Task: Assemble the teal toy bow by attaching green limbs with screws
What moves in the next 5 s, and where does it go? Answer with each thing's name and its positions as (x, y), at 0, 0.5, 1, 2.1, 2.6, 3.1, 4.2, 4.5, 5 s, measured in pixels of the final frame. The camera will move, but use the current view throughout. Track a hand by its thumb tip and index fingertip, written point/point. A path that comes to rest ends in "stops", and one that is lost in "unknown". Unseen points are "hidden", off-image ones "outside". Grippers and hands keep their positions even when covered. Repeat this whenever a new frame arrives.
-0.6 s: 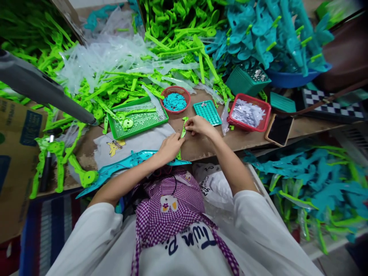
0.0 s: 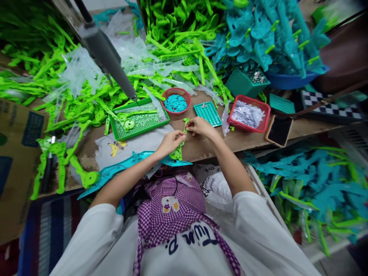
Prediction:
left hand: (186, 136)/(187, 138) (181, 145)/(182, 145) (174, 145)/(176, 147) (177, 136)/(176, 140) (181, 145)/(179, 144) (182, 147)/(179, 143) (182, 146)/(180, 143) (181, 145)/(181, 143) (173, 147)/(182, 146)
right hand: (187, 130)/(186, 130) (186, 130)/(185, 131) (185, 133)/(184, 131) (185, 134)/(185, 133) (185, 135)/(185, 133) (185, 135)/(185, 133) (187, 138)/(183, 133) (185, 145)/(179, 141) (186, 143)/(181, 142)

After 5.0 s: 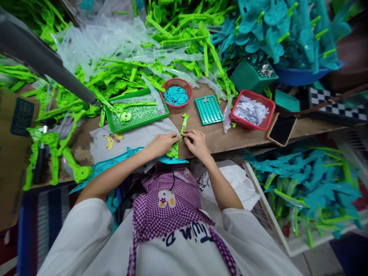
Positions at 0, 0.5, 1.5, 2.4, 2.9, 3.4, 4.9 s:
green bow limb with round hub: (181, 135) (180, 135) (179, 137) (178, 138) (176, 137) (175, 139) (177, 137)
left hand: (171, 142)/(180, 141) (174, 143)/(180, 142) (171, 150)/(175, 149) (163, 150)/(172, 148) (152, 164)/(158, 159) (153, 159)/(158, 158) (152, 151)/(154, 157)
right hand: (184, 138)/(179, 137) (181, 135)/(183, 135) (182, 134)/(184, 136) (178, 139)/(174, 137) (174, 147)/(172, 147) (168, 156)/(163, 155) (166, 158)/(162, 156)

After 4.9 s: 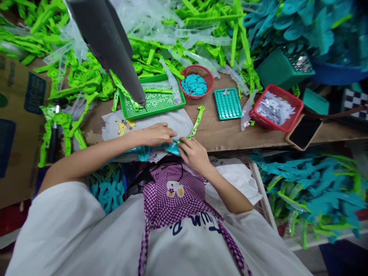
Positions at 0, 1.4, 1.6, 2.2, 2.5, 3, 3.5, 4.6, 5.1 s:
clear plastic blade piece: (247, 111) (245, 114) (231, 114) (207, 128) (199, 130) (198, 127) (199, 128) (202, 128) (199, 130)
left hand: (164, 142)/(166, 148) (189, 147)/(195, 137) (189, 135)/(194, 131) (191, 139)/(196, 133) (190, 139)/(196, 133) (189, 140)/(197, 126) (189, 140)/(200, 128) (189, 140)/(200, 130) (189, 140)/(198, 133)
right hand: (179, 149)/(174, 147) (244, 125)/(246, 118) (233, 127)/(232, 125) (203, 137)/(201, 137) (196, 137)/(199, 135) (194, 137)/(200, 140) (199, 121)/(204, 114) (204, 124)/(208, 117) (201, 124)/(206, 116)

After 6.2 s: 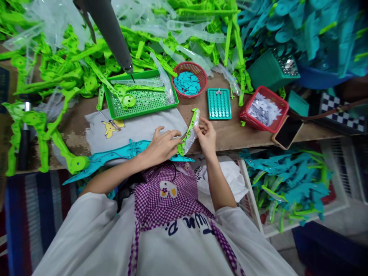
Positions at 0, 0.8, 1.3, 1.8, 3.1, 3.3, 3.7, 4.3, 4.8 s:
left hand: (174, 147)/(180, 146) (166, 149)/(167, 151) (165, 150)/(166, 154) (165, 150)/(166, 154) (166, 150)/(165, 154) (166, 150)/(165, 153) (160, 152)/(161, 144) (152, 144)/(154, 146) (151, 143)/(151, 146)
right hand: (193, 126)/(198, 117) (191, 126)/(195, 118) (189, 126)/(193, 114) (192, 119)/(194, 115) (196, 119)/(196, 111) (196, 122)/(197, 112) (169, 152)/(168, 149) (163, 150)/(164, 151) (164, 151)/(164, 151)

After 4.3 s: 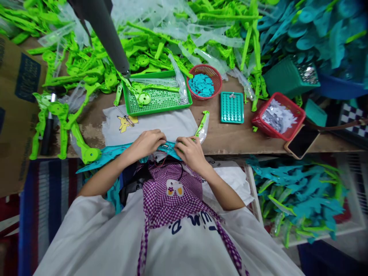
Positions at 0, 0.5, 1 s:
right hand: (174, 148)/(174, 149) (174, 149)/(174, 149) (218, 114)/(209, 106)

